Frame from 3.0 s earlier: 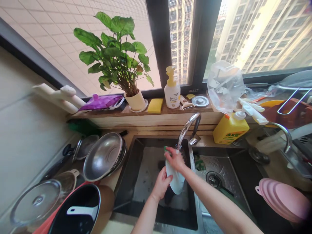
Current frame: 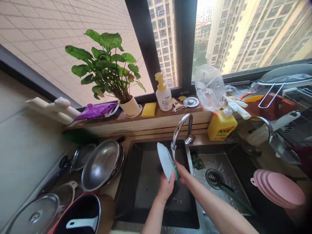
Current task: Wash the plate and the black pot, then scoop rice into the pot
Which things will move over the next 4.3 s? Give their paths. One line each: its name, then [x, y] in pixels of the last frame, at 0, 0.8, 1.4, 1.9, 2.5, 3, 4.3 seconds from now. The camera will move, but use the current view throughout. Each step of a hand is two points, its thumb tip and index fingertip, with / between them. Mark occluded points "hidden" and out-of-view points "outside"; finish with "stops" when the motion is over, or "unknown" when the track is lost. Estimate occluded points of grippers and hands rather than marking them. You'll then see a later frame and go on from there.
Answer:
white plate: [165, 161] [179, 167] [180, 166] [166, 167] [174, 167] [176, 161] [175, 159]
green and white dishcloth: [175, 172] [166, 165] [160, 159] [178, 163] [188, 171] [213, 178] [193, 166]
left hand: [173, 172]/[173, 168] [167, 168]/[173, 167] [157, 168]/[163, 165] [160, 161]/[160, 156] [172, 158]/[174, 156] [176, 147]/[175, 146] [173, 156]/[179, 153]

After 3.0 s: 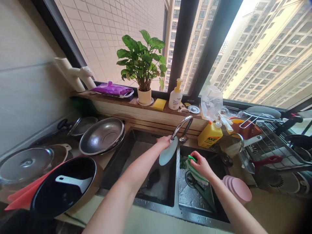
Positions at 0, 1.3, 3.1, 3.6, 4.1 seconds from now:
green and white dishcloth: [195, 169] [180, 161] stops
black rice cooker pot: [66, 186] [66, 186] [66, 186] [66, 186] [78, 189]
left hand: [172, 141]/[170, 140] [168, 147]/[173, 146] [212, 190]/[209, 185] [123, 213]/[117, 212] [70, 216]/[76, 203]
right hand: [190, 160]/[191, 160] [184, 149]/[180, 139] unknown

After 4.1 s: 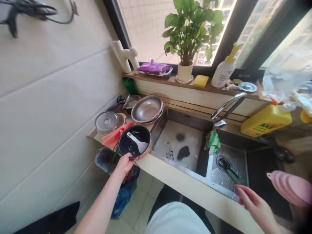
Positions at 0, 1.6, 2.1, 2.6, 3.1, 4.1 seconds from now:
black rice cooker pot: [135, 142] [240, 196] stops
white rice paddle: [138, 142] hidden [218, 191] [219, 190] [249, 187] hidden
left hand: [133, 156]/[135, 150] [219, 165]/[218, 168] [219, 164]/[218, 167] [234, 185]/[229, 177] [252, 173]/[242, 172] [223, 192]/[226, 189]
right hand: [235, 184]/[235, 186] [230, 188]/[224, 181] unknown

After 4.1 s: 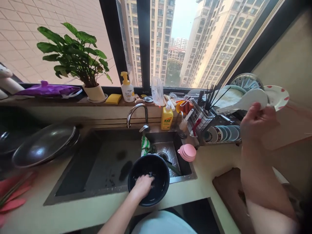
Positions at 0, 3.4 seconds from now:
black rice cooker pot: [149, 179] [152, 165]
left hand: [149, 185]/[154, 180] [135, 159]/[139, 151]

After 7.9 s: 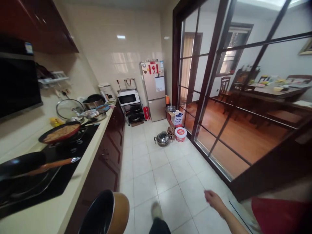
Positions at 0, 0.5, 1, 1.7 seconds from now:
black rice cooker pot: hidden [142, 126] [168, 124] [172, 133]
right hand: [201, 180]/[201, 180] [202, 147]/[201, 150] [186, 130]/[186, 131] [178, 134]/[179, 134]

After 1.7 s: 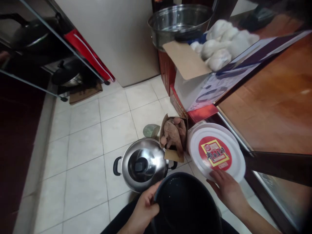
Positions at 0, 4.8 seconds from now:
black rice cooker pot: [185, 207] [176, 185]
white bucket lid with red label: [216, 154] [234, 136]
left hand: [161, 211]/[168, 181] [159, 187]/[152, 164]

